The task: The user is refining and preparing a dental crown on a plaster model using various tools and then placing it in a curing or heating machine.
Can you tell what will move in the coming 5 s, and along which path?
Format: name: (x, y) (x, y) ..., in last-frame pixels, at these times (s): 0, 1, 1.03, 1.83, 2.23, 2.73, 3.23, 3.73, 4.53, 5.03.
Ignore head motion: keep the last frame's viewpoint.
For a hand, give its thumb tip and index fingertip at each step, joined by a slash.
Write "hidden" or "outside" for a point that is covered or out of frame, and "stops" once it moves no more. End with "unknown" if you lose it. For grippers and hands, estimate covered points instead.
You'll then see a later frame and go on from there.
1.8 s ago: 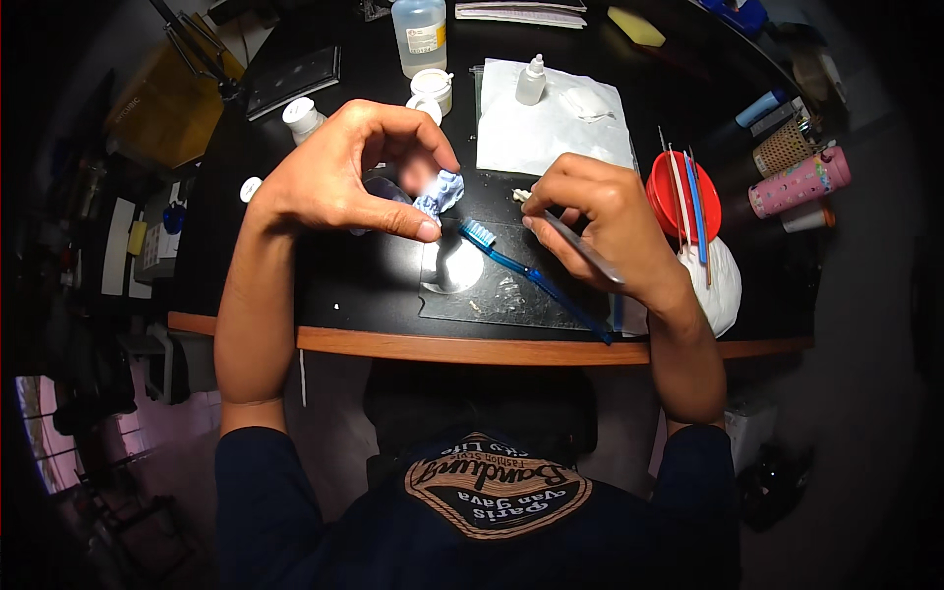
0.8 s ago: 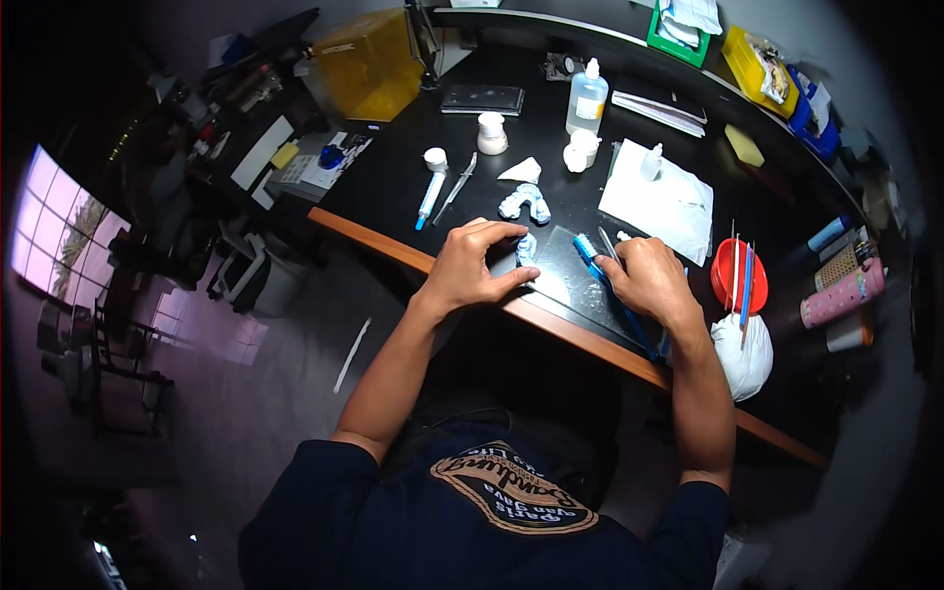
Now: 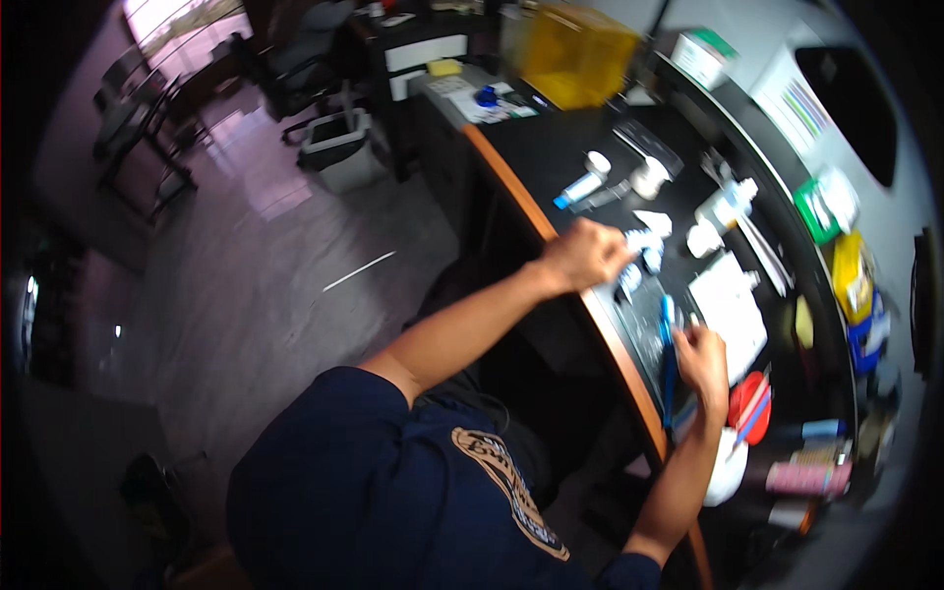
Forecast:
left hand: (631, 246)/(614, 253) (575, 276)/(573, 291) (542, 259)/(544, 276) (207, 354)/(206, 341) (159, 241)/(165, 237) (139, 188)/(145, 186) (129, 158)/(133, 157) (142, 133)/(146, 134) (157, 131)/(158, 137) (149, 127)/(149, 132)
right hand: (674, 325)/(686, 343) (607, 269)/(613, 282) (591, 247)/(597, 254) (221, 158)/(222, 166) (206, 156)/(209, 162) (150, 127)/(153, 126) (140, 131)/(147, 132) (158, 114)/(164, 115) (169, 82)/(172, 83) (166, 84)/(166, 87)

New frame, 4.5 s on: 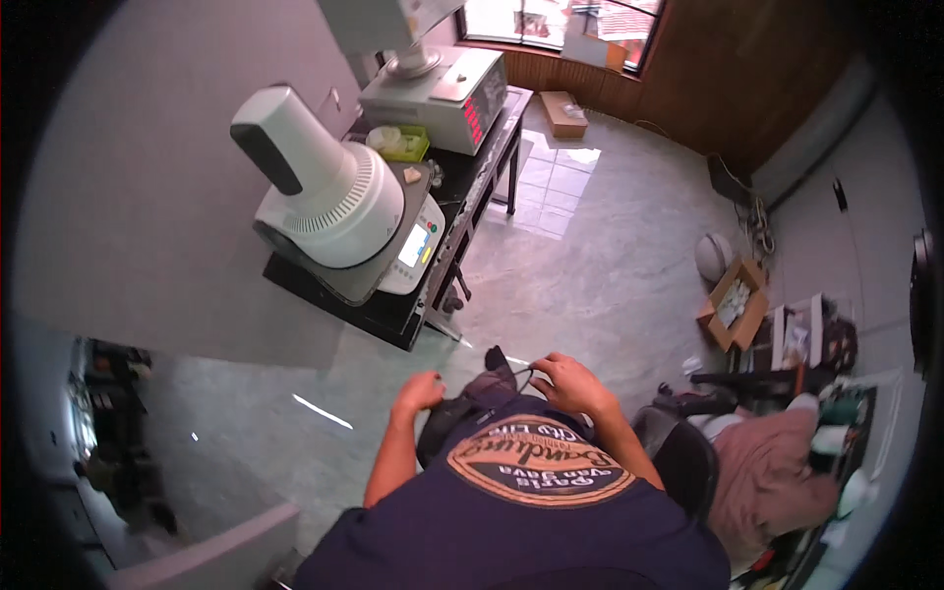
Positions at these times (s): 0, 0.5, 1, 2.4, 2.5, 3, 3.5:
metal tweezers: hidden hidden (454, 212) (458, 171) (450, 171) stops
left hand: (444, 381)/(439, 374) (422, 330)/(418, 336) (444, 313)/(438, 318) (470, 338)/(464, 342) (475, 345)/(470, 350) (485, 354)/(482, 356) (497, 370)/(496, 372)
right hand: (534, 380)/(535, 365) (504, 241)/(500, 240) (459, 217)/(452, 206) (476, 173)/(476, 178) (465, 167)/(469, 176) (452, 167)/(455, 174) (453, 170)/(458, 173)

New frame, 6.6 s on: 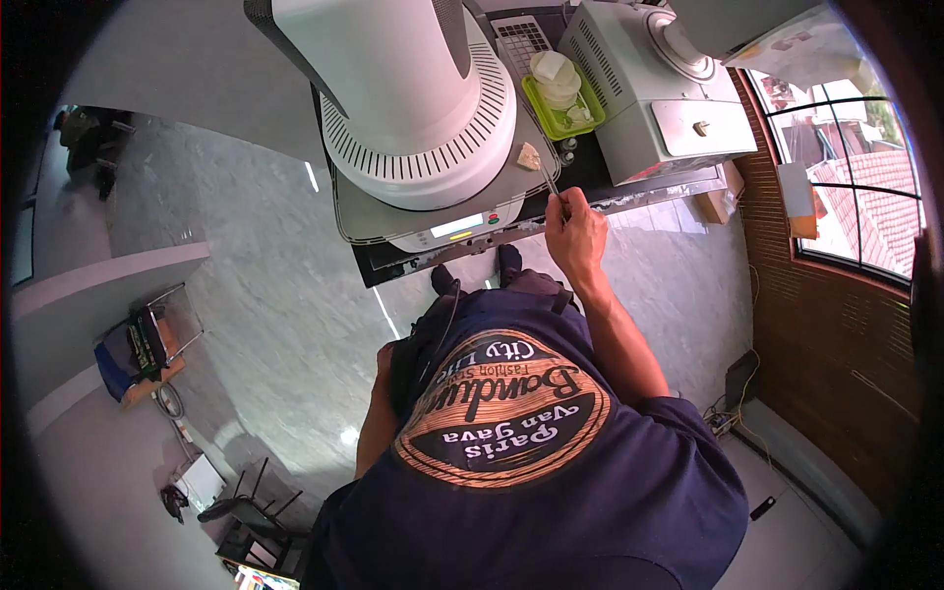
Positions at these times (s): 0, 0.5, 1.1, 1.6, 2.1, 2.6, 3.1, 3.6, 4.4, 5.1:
metal tweezers: (552, 181) (554, 180) (573, 167) (575, 159) (588, 164) (642, 146) (581, 181) (625, 157) (632, 184) (620, 165)
tiny white dental crown: hidden hidden hidden hidden hidden hidden (557, 151) (577, 151) (615, 154) (607, 140)
right hand: (552, 192)/(563, 204) (558, 190)/(566, 200) (577, 173)/(570, 183) (591, 165)/(584, 174) (611, 176)/(603, 182) (638, 165)/(629, 169) (607, 187)/(598, 196) (640, 174)/(631, 180) (653, 197)/(641, 213) (622, 184)/(614, 193)

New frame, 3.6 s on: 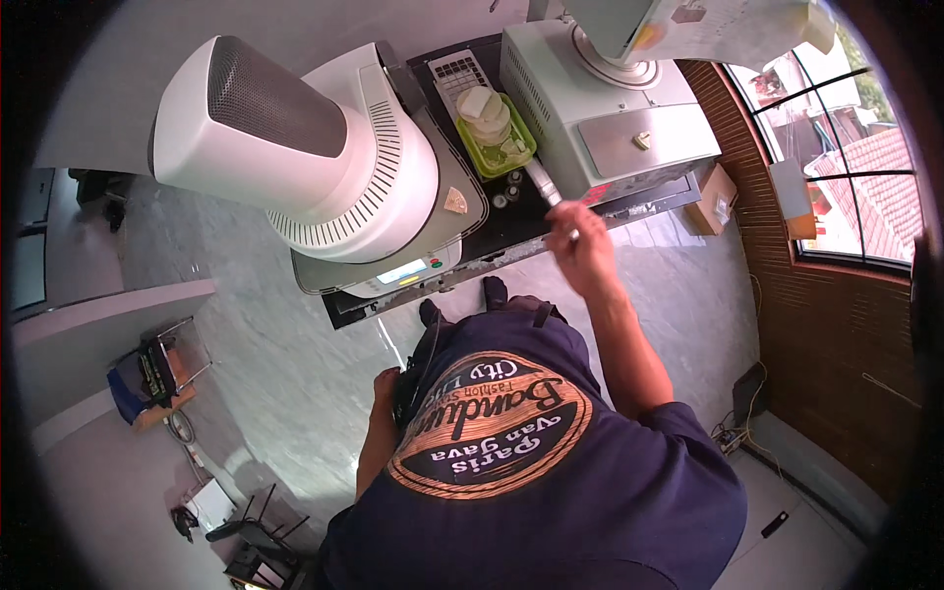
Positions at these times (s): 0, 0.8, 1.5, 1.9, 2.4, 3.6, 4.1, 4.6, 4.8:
metal tweezers: (546, 187) (536, 220) (550, 195) (516, 224) (558, 185) (505, 252) (499, 253) stops
tiny white dental crown: (486, 193) (513, 191) (533, 171) (490, 205) hidden (471, 229) (462, 234) stops
left hand: (401, 366)/(403, 363) (404, 367)/(406, 368) (399, 356)/(400, 354) (400, 366)/(404, 365) (401, 364)/(404, 362) (485, 243)/(470, 199) (475, 246)/(458, 205) stops
right hand: (564, 202)/(555, 211) (561, 230)/(550, 250) (554, 215)/(547, 225) (545, 226)/(537, 235) (564, 210)/(555, 220) (530, 261)/(527, 277) stops

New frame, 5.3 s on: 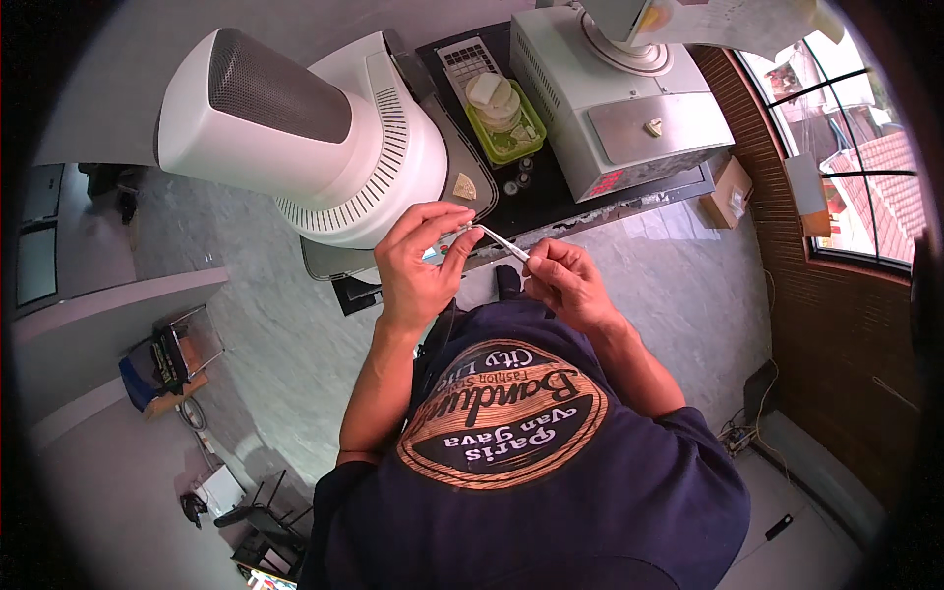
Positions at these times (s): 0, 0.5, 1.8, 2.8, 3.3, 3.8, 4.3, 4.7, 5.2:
metal tweezers: (506, 243) (526, 220) (472, 205) (477, 206) (477, 203) (511, 230) (509, 225) stops
tiny white dental crown: (472, 224) (494, 202) hidden hidden hidden hidden hidden hidden hidden
left hand: (478, 225)/(472, 209) (387, 334)/(395, 351) (447, 357)/(438, 355) (455, 356)/(446, 353) (453, 356)/(447, 355) (444, 343)/(444, 344) (471, 308)/(474, 308) (488, 302)/(471, 321) (480, 287)/(475, 312)
right hand: (534, 253)/(532, 269) (550, 238)/(547, 255) (500, 205)/(513, 202) (502, 203)/(517, 200) (500, 200)/(516, 198) (542, 224)/(549, 219) (519, 229)/(519, 222) (521, 221)/(517, 212) (502, 231)/(500, 229)

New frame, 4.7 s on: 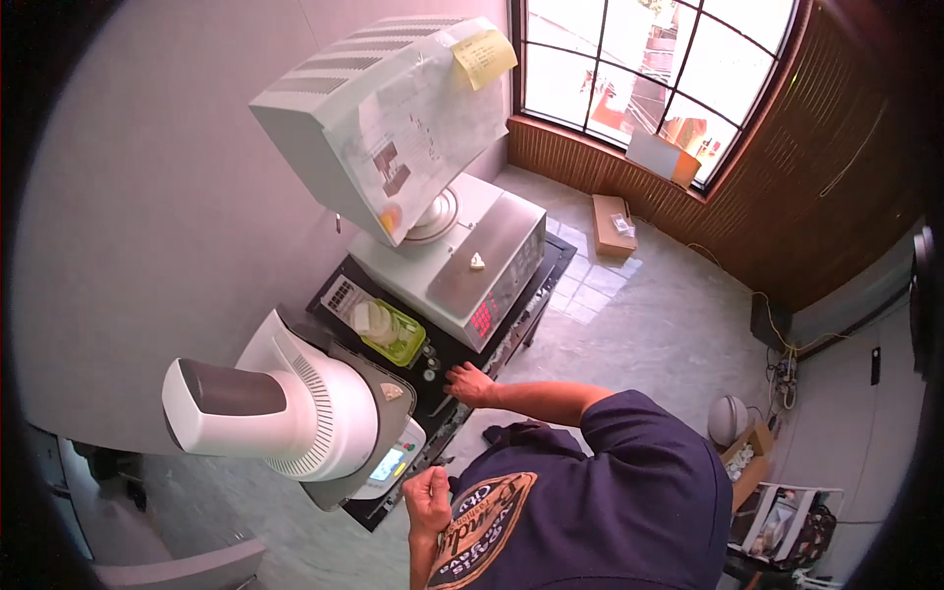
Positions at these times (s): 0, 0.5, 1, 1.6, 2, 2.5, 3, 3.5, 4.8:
left hand: (442, 465)/(444, 484) (430, 459)/(442, 476) (456, 471)/(483, 468) (402, 459)/(419, 481) (442, 463)/(444, 446) (439, 483)/(454, 507) (427, 589)/(440, 589) outside outside
right hand: (457, 392)/(450, 387) (437, 411)/(436, 410) (420, 429)/(428, 472) (407, 450)/(406, 472) (409, 443)/(416, 468) (403, 465)/(410, 478) outside outside outside

